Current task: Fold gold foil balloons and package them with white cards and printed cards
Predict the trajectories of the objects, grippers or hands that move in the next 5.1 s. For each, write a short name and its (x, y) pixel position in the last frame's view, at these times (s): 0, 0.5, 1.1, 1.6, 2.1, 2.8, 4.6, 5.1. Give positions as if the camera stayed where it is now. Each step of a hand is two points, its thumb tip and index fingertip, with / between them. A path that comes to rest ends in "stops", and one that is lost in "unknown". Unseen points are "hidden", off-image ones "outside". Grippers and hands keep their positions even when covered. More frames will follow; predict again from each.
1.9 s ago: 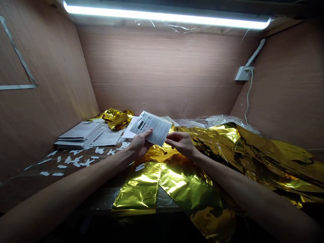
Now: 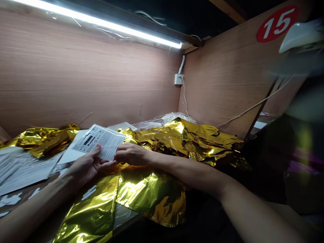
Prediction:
printed card packet in clear sleeve: (100, 142) (103, 150) (106, 159) (111, 160) (108, 164) (113, 160) (115, 158) (116, 156)
right hand: (116, 159)/(117, 161) (151, 119)/(149, 118) (123, 164)/(123, 165) (122, 167)/(124, 165) (124, 166)/(123, 165) (128, 163)/(131, 162) unknown

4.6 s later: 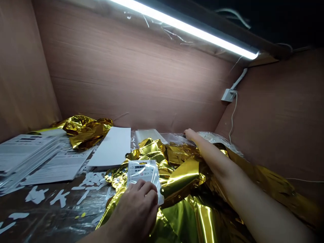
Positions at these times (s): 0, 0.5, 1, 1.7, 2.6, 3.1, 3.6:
printed card packet in clear sleeve: (144, 180) (147, 179) (145, 168) (150, 181) (159, 183) (162, 196) (154, 188)
thin white straw: hidden hidden (183, 117) (231, 114) (204, 218) (189, 234) (189, 234)
left hand: (157, 204)/(157, 209) (158, 201)/(159, 205) (157, 184)/(158, 185) (168, 199)/(165, 202) (177, 219)/(177, 213) (171, 218)/(171, 220) (159, 224)/(165, 231)

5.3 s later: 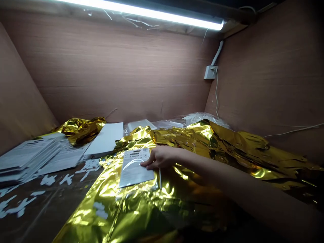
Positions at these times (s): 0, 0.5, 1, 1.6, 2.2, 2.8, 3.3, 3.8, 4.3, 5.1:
printed card packet in clear sleeve: (137, 167) (136, 169) (135, 167) (136, 167) (137, 169) (142, 174) (138, 168) (140, 164) (138, 159) (139, 163)
thin white straw: (160, 178) (160, 178) (160, 178) (160, 178) (160, 178) (159, 182) (155, 171) (151, 172) (149, 167) hidden
gold foil balloon: (129, 206) (129, 206) (117, 215) (108, 222) stops
right hand: (147, 171)/(142, 166) (147, 171)/(141, 166) (146, 172)/(142, 167) (144, 174)/(142, 170) (144, 173)/(140, 170) (165, 169)/(166, 171) (167, 167)/(164, 166) (165, 167)/(161, 167) (161, 170)/(160, 172) (151, 174)/(148, 167)

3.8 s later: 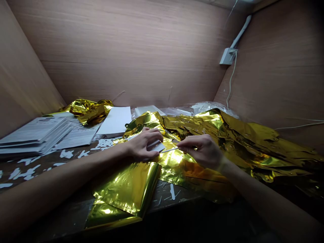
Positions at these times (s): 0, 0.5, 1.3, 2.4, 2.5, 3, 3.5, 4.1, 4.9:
printed card packet in clear sleeve: (153, 144) (151, 140) (153, 143) (147, 145) (144, 145) (142, 145) (143, 144) (144, 145) (140, 134)
left hand: (158, 155)/(163, 144) (158, 150)/(162, 142) (159, 153)/(163, 145) (144, 157)/(145, 161) (143, 163)/(144, 165) (153, 168)/(144, 165) (145, 157)/(143, 159) (136, 155)/(142, 157) (148, 153)/(138, 127)
right hand: (179, 147)/(176, 147) (175, 150)/(172, 152) (164, 153)/(161, 148) (172, 152)/(163, 154) (169, 152)/(164, 154) (162, 145)/(162, 147) (163, 145)/(160, 146) (161, 147)/(161, 144) (145, 128)/(148, 123)

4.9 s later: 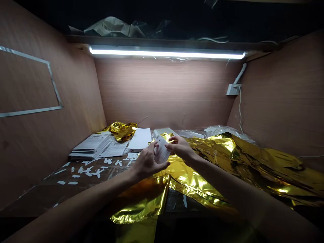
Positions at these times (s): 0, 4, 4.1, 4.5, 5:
printed card packet in clear sleeve: (161, 148) hidden hidden (117, 145) (117, 145)
gold foil balloon: (147, 196) (179, 150) (178, 150) (183, 166) (175, 182)
left hand: (167, 164)/(160, 144) (163, 130)/(154, 137) (162, 128)/(152, 135) (166, 138)/(158, 144) (165, 152)/(161, 154)
right hand: (165, 144)/(167, 141) (208, 165)/(208, 172) (207, 165)/(207, 169) (213, 203)/(208, 197) unknown

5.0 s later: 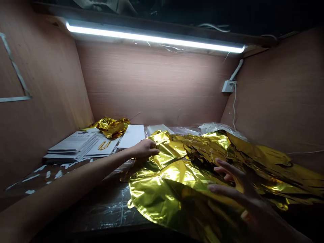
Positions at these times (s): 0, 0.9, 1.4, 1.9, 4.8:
gold foil balloon: (170, 182) (152, 184) (156, 181) (157, 160) (151, 166)
left hand: (160, 151)/(155, 153) (152, 158)/(149, 158) (151, 161)/(150, 159) (134, 171)/(145, 155) (116, 182)/(135, 177)

